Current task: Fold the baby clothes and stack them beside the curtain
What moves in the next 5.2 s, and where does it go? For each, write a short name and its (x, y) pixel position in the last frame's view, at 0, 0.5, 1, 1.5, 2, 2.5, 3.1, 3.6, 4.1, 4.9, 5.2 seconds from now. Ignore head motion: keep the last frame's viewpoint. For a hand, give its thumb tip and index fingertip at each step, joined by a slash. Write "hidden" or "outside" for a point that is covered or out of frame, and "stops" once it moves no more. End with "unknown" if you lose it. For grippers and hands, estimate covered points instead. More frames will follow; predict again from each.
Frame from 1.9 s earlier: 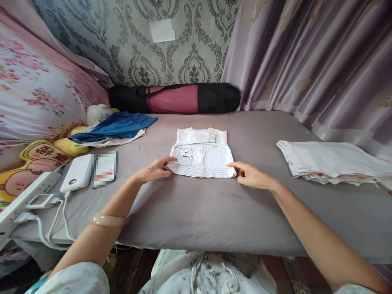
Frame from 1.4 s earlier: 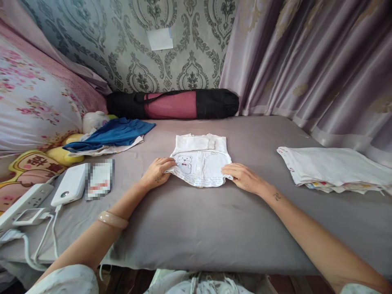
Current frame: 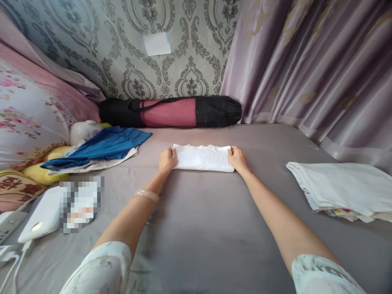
left hand: (174, 149)/(174, 152) (192, 153)/(192, 147) (197, 157)/(197, 150) (189, 156)/(183, 149) (179, 156)/(177, 149) (188, 157)/(185, 149) (193, 156)/(191, 149) (199, 157)/(197, 149) (197, 152)/(195, 147) (175, 158)/(176, 153) (173, 156)/(174, 152)
right hand: (229, 150)/(229, 149) (214, 150)/(212, 144) (200, 158)/(198, 150) (205, 158)/(208, 149) (221, 156)/(223, 149) (215, 156)/(216, 149) (210, 156)/(211, 149) (206, 155)/(206, 148) (202, 155)/(202, 148) (189, 156)/(192, 149) (186, 153)/(189, 147)

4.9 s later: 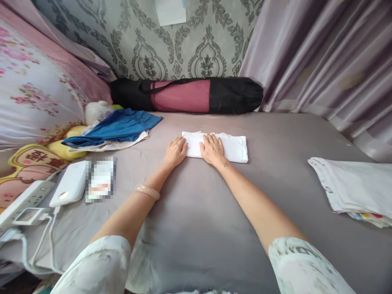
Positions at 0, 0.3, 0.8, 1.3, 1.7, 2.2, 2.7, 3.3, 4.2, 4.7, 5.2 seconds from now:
left hand: (186, 144)/(187, 140) (183, 143)/(185, 138) (177, 142)/(180, 138) (175, 139)/(178, 137) (172, 136)/(178, 137) (192, 147)/(191, 139) stops
right hand: (200, 143)/(203, 136) (197, 140)/(200, 134) (191, 141)/(193, 134) (181, 142)/(183, 134) (177, 143)/(179, 135) (196, 144)/(196, 136) (207, 142)/(208, 135) (216, 145)/(217, 138) (230, 144)/(234, 136) (221, 144)/(219, 135) (217, 142)/(213, 136)

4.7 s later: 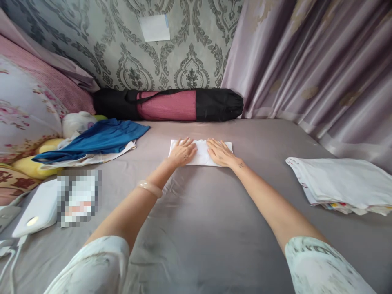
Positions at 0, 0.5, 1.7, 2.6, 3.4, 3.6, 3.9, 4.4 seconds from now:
white baby shirt with bear print: (202, 153) (201, 153) (202, 153) (202, 149) (202, 166) stops
left hand: (194, 149)/(195, 146) (201, 148)/(201, 143) (183, 142)/(184, 142) (182, 137)/(183, 136) (172, 173)/(178, 171) (166, 182)/(178, 179) (185, 163)/(190, 157) (199, 163)/(198, 154)
right hand: (210, 150)/(207, 142) (205, 149)/(202, 143) (220, 144)/(217, 144) (224, 141)/(223, 139) (233, 173)/(223, 171) (236, 179)/(223, 176) (217, 163)/(209, 157) (203, 163)/(200, 153)

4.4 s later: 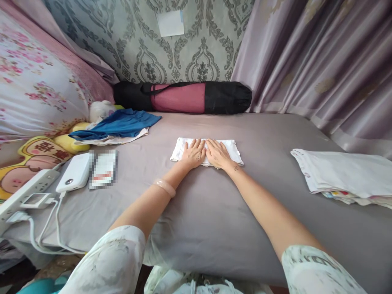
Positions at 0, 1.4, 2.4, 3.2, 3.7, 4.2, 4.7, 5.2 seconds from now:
left hand: (205, 149)/(204, 141) (191, 146)/(187, 139) (197, 148)/(195, 142) (201, 150)/(199, 142) (174, 146)/(173, 141) (170, 147)/(172, 141) stops
right hand: (208, 149)/(206, 141) (223, 147)/(225, 140) (216, 149)/(218, 142) (209, 147)/(209, 140) (200, 146)/(204, 139) (193, 146)/(198, 139) (183, 147)/(188, 140) (174, 146)/(178, 139)

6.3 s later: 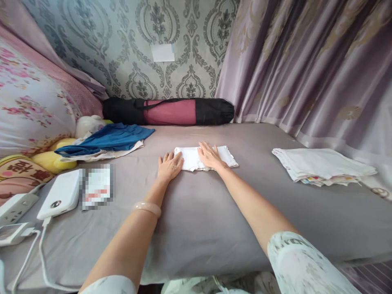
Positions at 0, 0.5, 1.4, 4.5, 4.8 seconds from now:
white baby shirt with bear print: (205, 158) (205, 159) (204, 158) (320, 161) (331, 157)
left hand: (182, 160)/(181, 153) (183, 160)/(180, 152) (202, 162)/(199, 153) (294, 149)/(285, 153) (308, 150)/(301, 154)
right hand: (198, 150)/(199, 144) (207, 151)/(207, 146) (204, 157)/(202, 149) (365, 152)/(370, 144) (375, 147)/(382, 141)

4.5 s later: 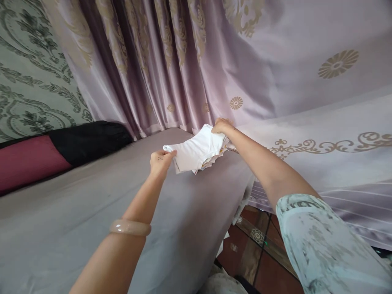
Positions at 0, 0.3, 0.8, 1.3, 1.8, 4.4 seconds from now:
white baby shirt with bear print: (197, 150) (203, 144) (204, 143) (202, 148) (202, 149) hidden
left hand: (175, 152)/(172, 157) (185, 147)/(181, 153) (188, 146)/(185, 150) (186, 153)/(184, 156) (194, 148)/(189, 145) unknown
right hand: (214, 133)/(215, 126) (218, 127)/(220, 122) (217, 122)/(220, 121) (218, 131)/(220, 130) (206, 134)/(204, 136) unknown

